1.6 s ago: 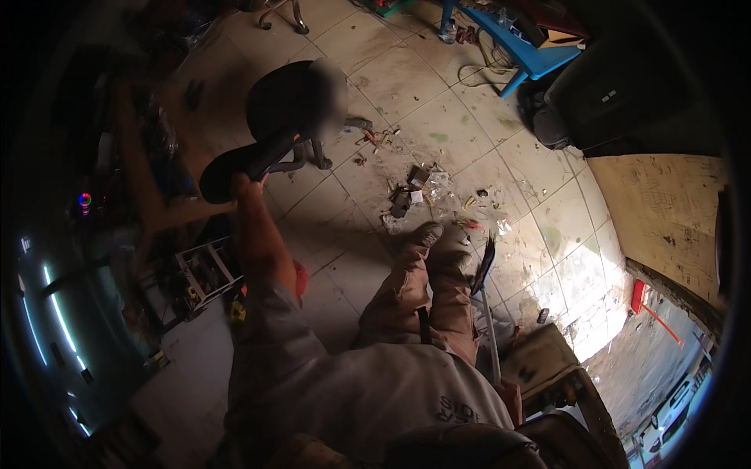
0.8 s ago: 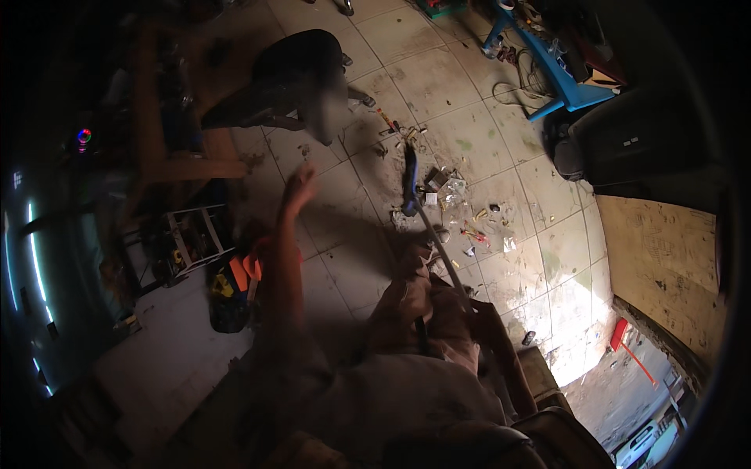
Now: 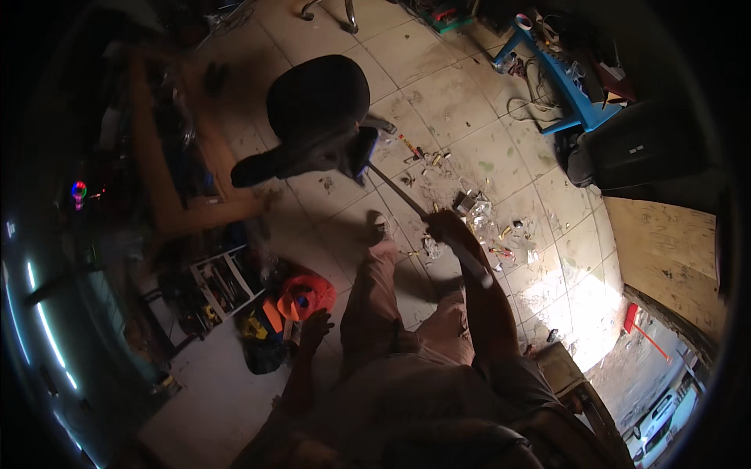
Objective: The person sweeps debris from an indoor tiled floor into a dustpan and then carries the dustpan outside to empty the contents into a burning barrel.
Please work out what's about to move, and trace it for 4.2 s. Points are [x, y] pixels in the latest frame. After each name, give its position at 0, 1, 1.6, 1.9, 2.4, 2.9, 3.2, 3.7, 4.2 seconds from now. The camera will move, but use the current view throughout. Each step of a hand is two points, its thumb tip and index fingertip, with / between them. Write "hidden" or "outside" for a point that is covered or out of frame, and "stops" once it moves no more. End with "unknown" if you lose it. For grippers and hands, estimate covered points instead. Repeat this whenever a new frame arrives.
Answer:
blue broom with white handle: [405, 197] [487, 187] [434, 193] [495, 230] [455, 263] [520, 309] [514, 335] [446, 340] [524, 359]
left hand: [324, 321]/[327, 311] [274, 284]/[273, 276] [284, 251]/[286, 244] [261, 307]/[258, 299] [324, 357]/[322, 343] [314, 362]/[315, 352] [317, 357]/[314, 344] [289, 348]/[287, 338] [328, 334]/[329, 320]
right hand: [428, 221]/[424, 227] [488, 214]/[487, 225] [439, 225]/[440, 230] [496, 259]/[494, 265] [455, 299]/[456, 297] [514, 326]/[511, 331] [505, 368]/[502, 370] [446, 366]/[445, 361] [495, 398]/[494, 398]

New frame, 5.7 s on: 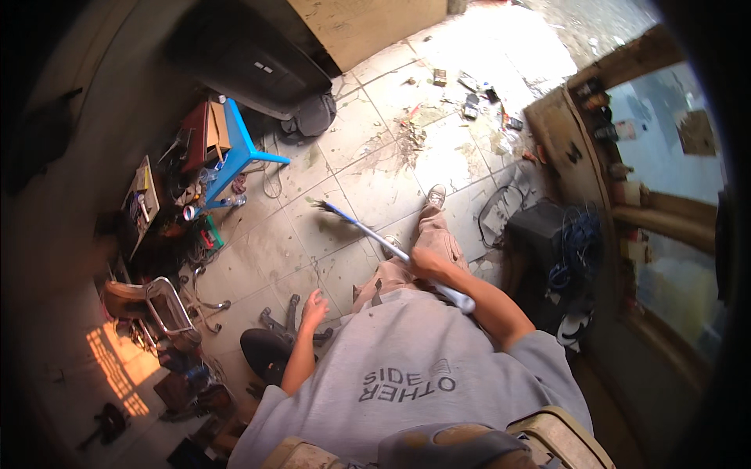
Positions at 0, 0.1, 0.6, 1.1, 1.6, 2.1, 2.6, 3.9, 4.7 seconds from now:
blue broom with white handle: [383, 240] [394, 212] [445, 123] [324, 158] [363, 145] [386, 103] [425, 36] [399, 59] [436, 33]
left hand: [325, 301]/[317, 290] [324, 300]/[314, 290] [358, 310]/[348, 297] [303, 303]/[300, 298] [282, 244]/[279, 238] [284, 237]/[280, 230] [314, 189]/[310, 188] [312, 127]/[306, 131] [310, 148]/[302, 150]
right hand: [416, 262]/[418, 262] [419, 229]/[420, 231] [477, 149]/[480, 152] [342, 181]/[343, 177] [384, 167]/[393, 175] [403, 119]/[409, 128] [450, 45]/[457, 54] [420, 76]/[422, 79] [445, 42]/[453, 50]

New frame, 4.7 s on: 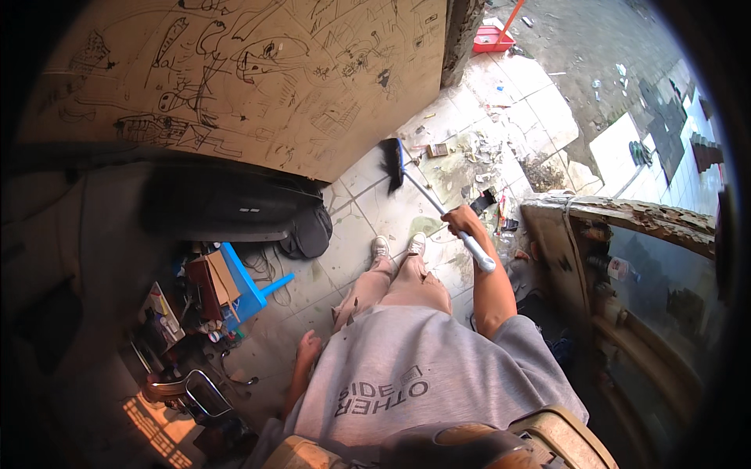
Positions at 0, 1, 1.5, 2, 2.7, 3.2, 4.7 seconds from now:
blue broom with white handle: [431, 199] [490, 205] [497, 342] [510, 297] [498, 262] [448, 324] [473, 162]
left hand: [320, 338]/[312, 329] [304, 257]/[303, 243] [342, 175]/[345, 165] [333, 184]/[341, 174] [408, 130]/[417, 127] [432, 84]/[439, 85] [424, 90]/[432, 92]
right hand: [441, 216]/[449, 226] [484, 248]/[483, 250] [476, 360]/[471, 361] [492, 304]/[490, 304] [479, 267]/[478, 266] [419, 319]/[414, 320] [449, 160]/[446, 161]

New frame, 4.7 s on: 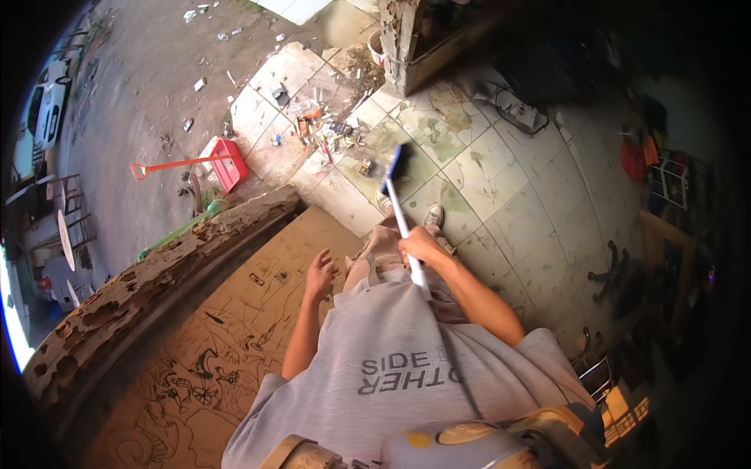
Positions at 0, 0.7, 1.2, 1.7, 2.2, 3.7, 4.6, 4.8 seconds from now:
blue broom with white handle: [399, 215] [430, 192] [350, 144] [328, 142] [291, 123] [291, 74] [301, 84] [294, 107]
left hand: [331, 264]/[328, 250] [334, 264]/[329, 252] [328, 267]/[320, 258] [379, 269]/[367, 267] [394, 267]/[382, 265] [247, 206]/[246, 199] [247, 197]/[248, 189] [248, 197]/[247, 187]
right hand: [404, 243]/[406, 247] [445, 234]/[444, 235] [392, 166]/[387, 161] [355, 132]/[361, 132] [311, 116]/[320, 112] [304, 79]/[312, 84] [315, 108]/[325, 110] [305, 120]/[310, 123]

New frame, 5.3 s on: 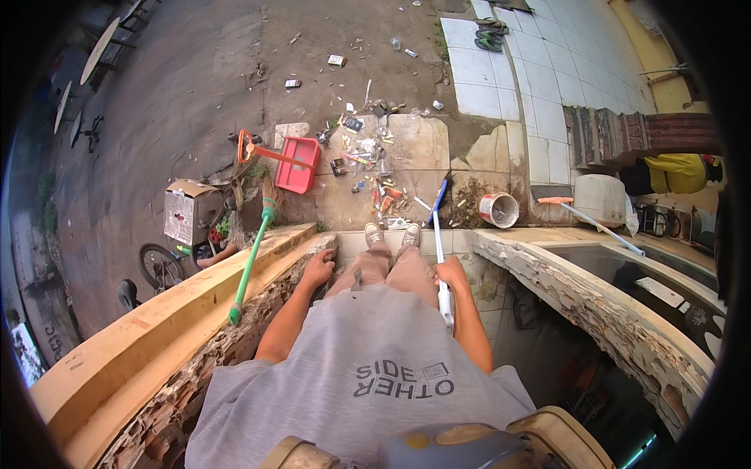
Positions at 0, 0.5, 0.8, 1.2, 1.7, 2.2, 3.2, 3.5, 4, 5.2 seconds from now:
blue broom with white handle: [439, 244] [481, 173] [485, 123] [495, 91] [449, 71] [438, 2] [375, 10] [391, 31] [364, 1] [271, 35]
red dustpan with orange handle: [293, 163] [293, 163] [293, 163] [293, 163] [293, 163] [293, 163] [293, 163] [293, 163] [293, 163] [349, 108]
left hand: [330, 264]/[330, 251] [326, 243]/[321, 230] [327, 246]/[320, 237] [388, 198]/[378, 191] [397, 174]/[388, 170] [400, 148]/[390, 152] [498, 116]/[489, 127] [476, 116]/[472, 131] [291, 176]/[301, 182] [385, 46]/[387, 52]
right hand: [438, 269]/[439, 274] [486, 199]/[486, 201] [495, 141]/[497, 144] [522, 111]/[522, 111] [490, 73]/[492, 76] [455, 8]/[459, 9] [394, 6]/[397, 6] [416, 3]/[416, 5] outside [271, 1]/[272, 7]

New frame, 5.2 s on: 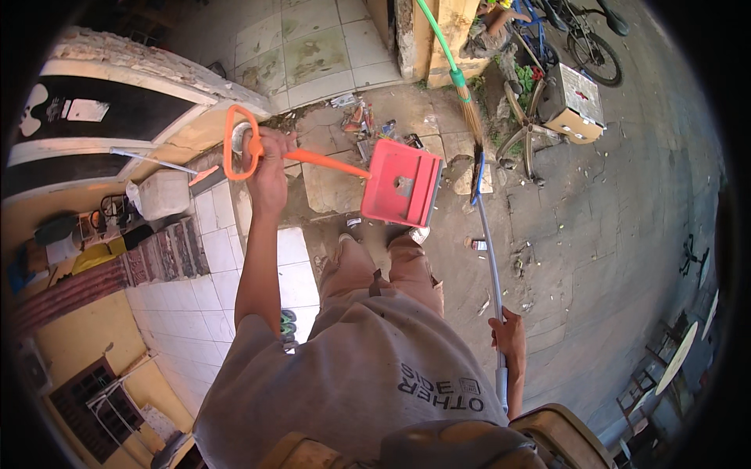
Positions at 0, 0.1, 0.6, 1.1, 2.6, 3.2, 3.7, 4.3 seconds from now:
blue broom with white handle: [490, 264] [484, 250] [421, 153] [402, 133] [451, 237] [436, 253] [492, 176] [456, 270]
red dustpan with orange handle: [393, 182] [366, 195] [300, 248] [348, 267] [385, 267] [403, 269] [396, 271] [397, 270]
left hand: [273, 139]/[278, 142] [237, 179]/[242, 184] [224, 301]/[228, 302] [283, 331]/[288, 332] [362, 323]/[371, 326] [385, 337]/[394, 338] [379, 323]/[383, 324] [386, 322]/[393, 321]
right hand: [494, 321]/[494, 315] [495, 311]/[495, 305] [447, 179]/[448, 174] [421, 143]/[422, 141] [509, 222]/[493, 213] [475, 237]/[474, 233] [531, 199]/[530, 191] [497, 268]/[501, 262]

